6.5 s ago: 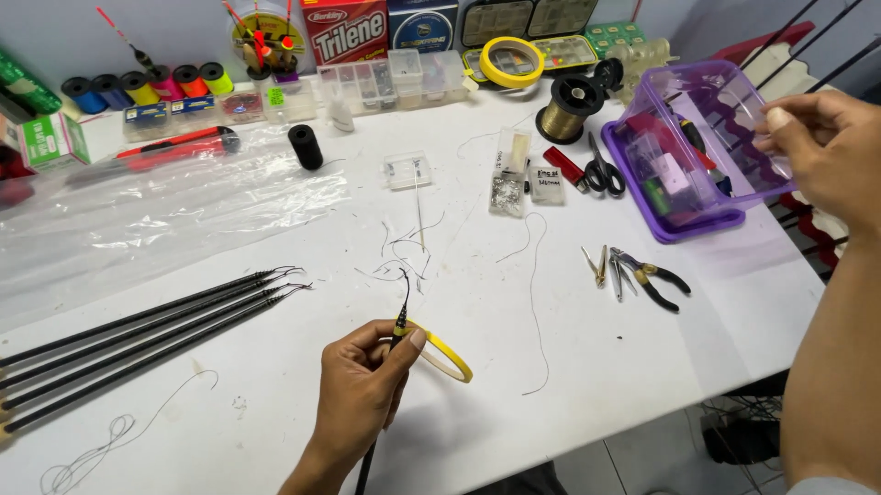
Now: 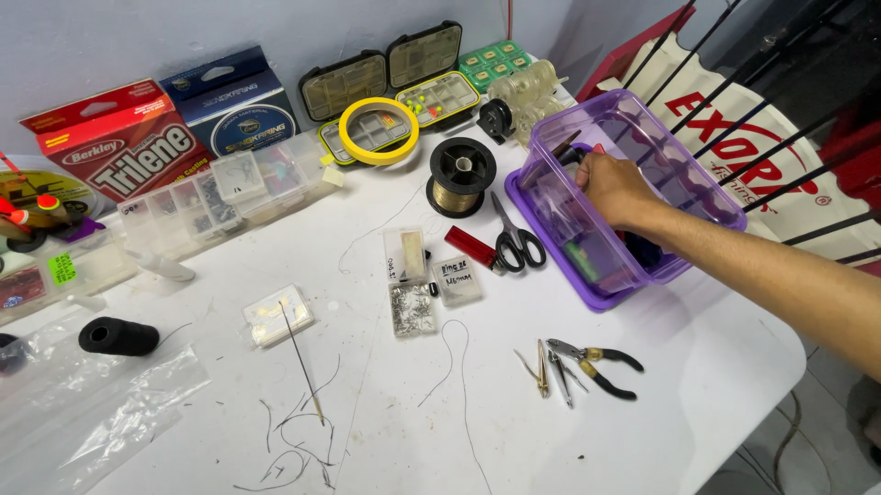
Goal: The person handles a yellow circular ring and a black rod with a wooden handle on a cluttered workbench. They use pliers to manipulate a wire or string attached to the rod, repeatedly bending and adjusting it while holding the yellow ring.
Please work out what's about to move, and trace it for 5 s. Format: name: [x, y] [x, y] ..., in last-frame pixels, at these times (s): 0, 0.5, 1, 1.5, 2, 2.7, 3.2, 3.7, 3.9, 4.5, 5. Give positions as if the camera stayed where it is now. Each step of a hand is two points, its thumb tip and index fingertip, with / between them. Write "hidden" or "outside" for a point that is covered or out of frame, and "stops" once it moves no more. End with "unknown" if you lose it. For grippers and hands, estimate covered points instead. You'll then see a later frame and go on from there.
thin yellow tape ring: hidden hidden outside outside outside outside outside outside [376, 433] [419, 390] [424, 394]
black thread snips: hidden [615, 188] [640, 166] [388, 432] outside outside outside outside [468, 442] [440, 394] outside
right hand: [572, 199]/[578, 195] [626, 185]/[623, 171] [695, 153]/[694, 132] [361, 394]/[362, 402] outside outside outside outside [427, 453]/[426, 433] [412, 396]/[419, 389] outside

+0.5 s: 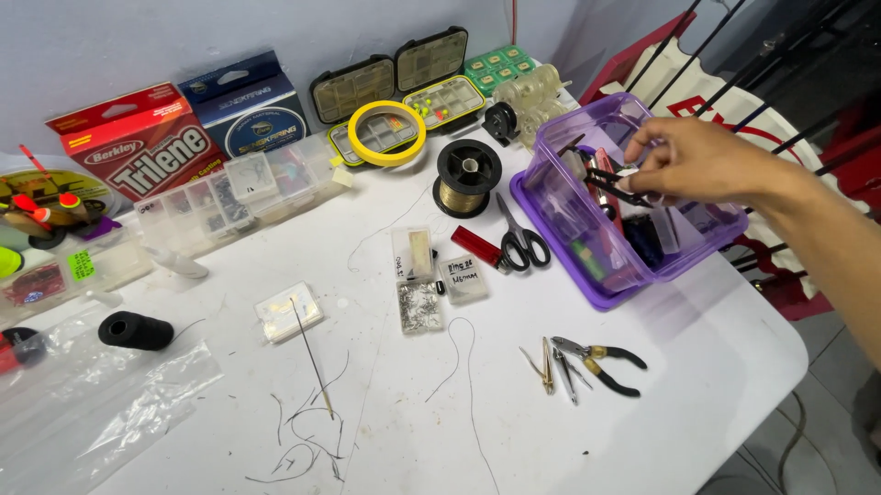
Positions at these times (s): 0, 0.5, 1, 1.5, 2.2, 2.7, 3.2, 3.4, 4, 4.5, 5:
thin yellow tape ring: hidden outside outside outside outside outside outside [395, 398] [434, 365] stops
black thread snips: [618, 187] [642, 164] [399, 417] outside outside outside outside [476, 428] [448, 384] outside outside
right hand: [629, 184]/[626, 171] [695, 152]/[694, 131] [374, 379]/[374, 387] outside outside outside outside [436, 439]/[435, 420] [421, 385]/[427, 380] outside outside

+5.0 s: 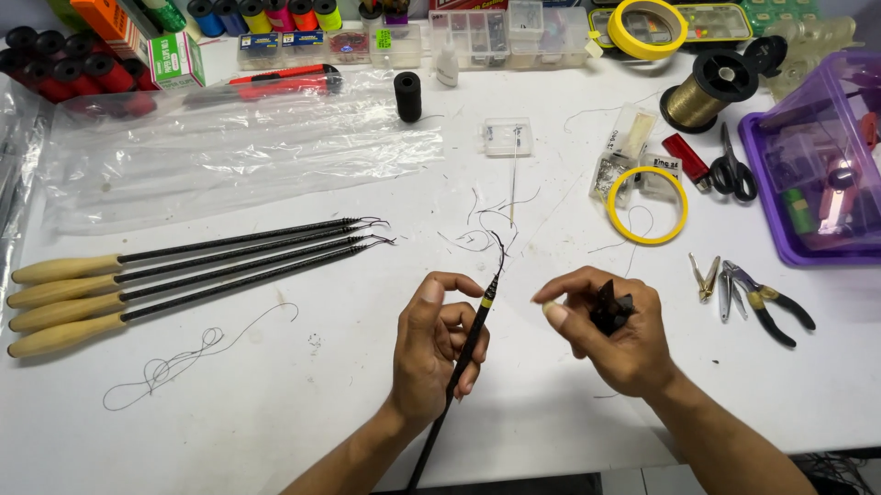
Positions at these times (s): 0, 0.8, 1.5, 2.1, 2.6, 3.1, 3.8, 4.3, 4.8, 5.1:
black fishing rod with string tip: [460, 368] [466, 372] [473, 374] [470, 371] [468, 370] [480, 377] [500, 372] [514, 364] [496, 348] [499, 357]
black thread snips: [608, 308] [602, 291] hidden hidden hidden [616, 299] [662, 258] [654, 254] [700, 221] [638, 215]
left hand: [433, 285]/[480, 300] [466, 301]/[512, 319] [504, 328]/[523, 312] [509, 327]/[517, 303] [513, 328]/[515, 299] [521, 338]/[542, 318] [540, 344]/[546, 315] [544, 300]/[558, 309] [528, 284]/[536, 293] [539, 302]/[545, 307]
right hand: [552, 308]/[538, 303] [548, 286]/[542, 294] unknown

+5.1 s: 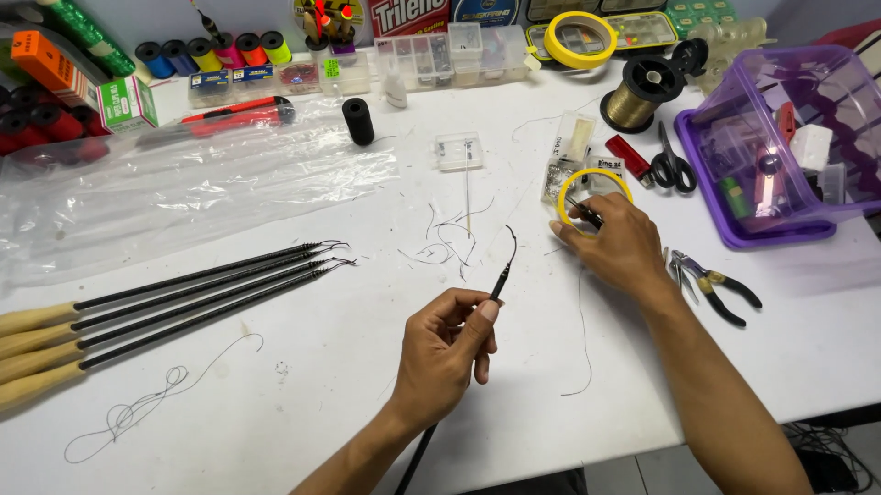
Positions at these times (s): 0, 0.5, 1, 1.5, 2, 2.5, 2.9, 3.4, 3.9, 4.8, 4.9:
thin yellow tape ring: [595, 203] [647, 159] [539, 294] [529, 306] [530, 304] [531, 304] [531, 304] [531, 304] [531, 303] [535, 294] [539, 296]
black thread snips: [589, 214] [658, 214] [612, 355] [613, 361] [611, 363] [611, 363] [611, 363] [609, 362] [609, 362] [599, 348] [601, 345]
left hand: [492, 307]/[500, 311] [491, 316]/[495, 317] [486, 316]/[482, 305] [489, 326]/[487, 299] [494, 328]/[488, 297] [493, 329]/[492, 298] [493, 328]/[491, 298] [492, 329]/[490, 299] [493, 331]/[491, 299] [497, 338]/[499, 298] [503, 342]/[506, 301]
right hand: [555, 228]/[576, 221] [633, 189]/[647, 191] [560, 321]/[556, 311] [559, 326]/[553, 313] [559, 329]/[554, 315] [557, 326]/[552, 313] [558, 327]/[553, 314] [557, 326]/[552, 313] [556, 324]/[551, 310] [548, 315]/[546, 310] [547, 317]/[553, 316]

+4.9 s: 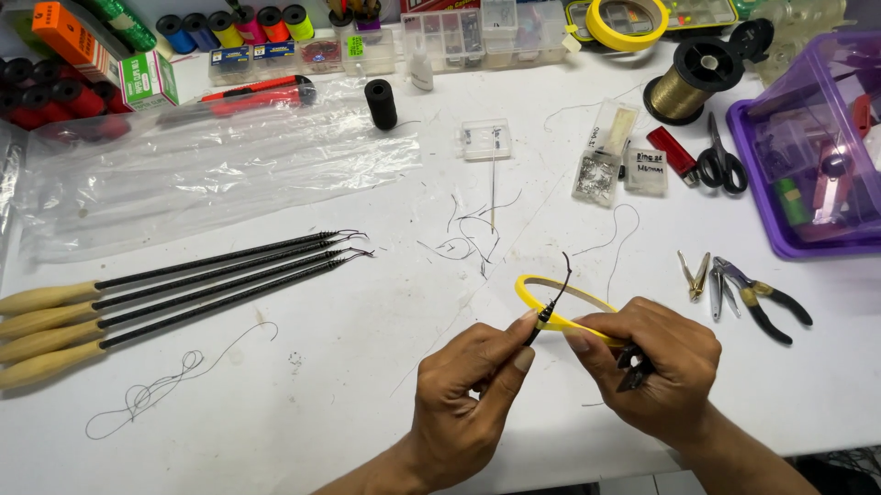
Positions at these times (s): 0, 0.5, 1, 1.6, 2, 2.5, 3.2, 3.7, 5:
black fishing rod with string tip: [489, 385] [512, 380] [504, 375] [488, 370] [495, 375] [503, 385] [505, 393] [506, 404] [499, 384]
thin yellow tape ring: [567, 308] [566, 307] [560, 309] [562, 322] [570, 318] [569, 316] [568, 318] [560, 319] [553, 320]
black thread snips: [635, 368] [625, 364] [624, 366] [629, 364] [630, 380] [628, 375] [629, 376] [617, 380] [625, 363]
left hand: [525, 357]/[530, 314] [520, 353]/[543, 318] [534, 358]/[532, 327] [520, 343]/[514, 336] [522, 348]/[523, 340] [525, 352]/[542, 353] [526, 353]/[549, 370] [527, 360]/[551, 389] [528, 351]/[546, 358]
right hand: [575, 333]/[581, 330] [568, 329]/[588, 342] [569, 333]/[576, 318] [578, 333]/[576, 313] [572, 344]/[599, 365] [569, 336]/[603, 359] [570, 339]/[603, 361] [562, 349]/[593, 364] [579, 336]/[580, 348]

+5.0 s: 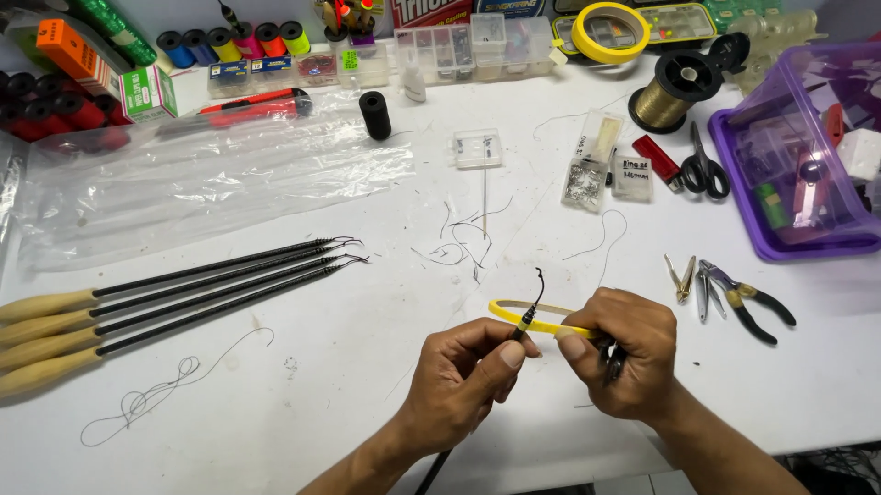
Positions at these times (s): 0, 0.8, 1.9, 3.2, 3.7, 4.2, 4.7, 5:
black fishing rod with string tip: [490, 380] [474, 375] [468, 359] [468, 365] stops
thin yellow tape ring: [541, 318] [532, 316] [521, 327] [519, 329] [520, 329] [526, 333] [539, 339] [544, 342]
black thread snips: [610, 357] [590, 379] [596, 276] [572, 302] [562, 316] [586, 303] [573, 306] [538, 303]
left hand: [517, 347]/[535, 355] [505, 331]/[500, 326] [501, 331]/[498, 330] [503, 332]/[501, 331] [505, 332]/[501, 333] [509, 334]/[504, 333] [513, 336]/[511, 337] [516, 334]/[511, 336]
right hand: [566, 332]/[568, 344] [544, 334]/[541, 336] [591, 282]/[576, 246] [588, 275]/[559, 263] [559, 300]/[554, 296] [554, 309]/[557, 298] [555, 332]/[551, 287] [525, 318]/[550, 286]

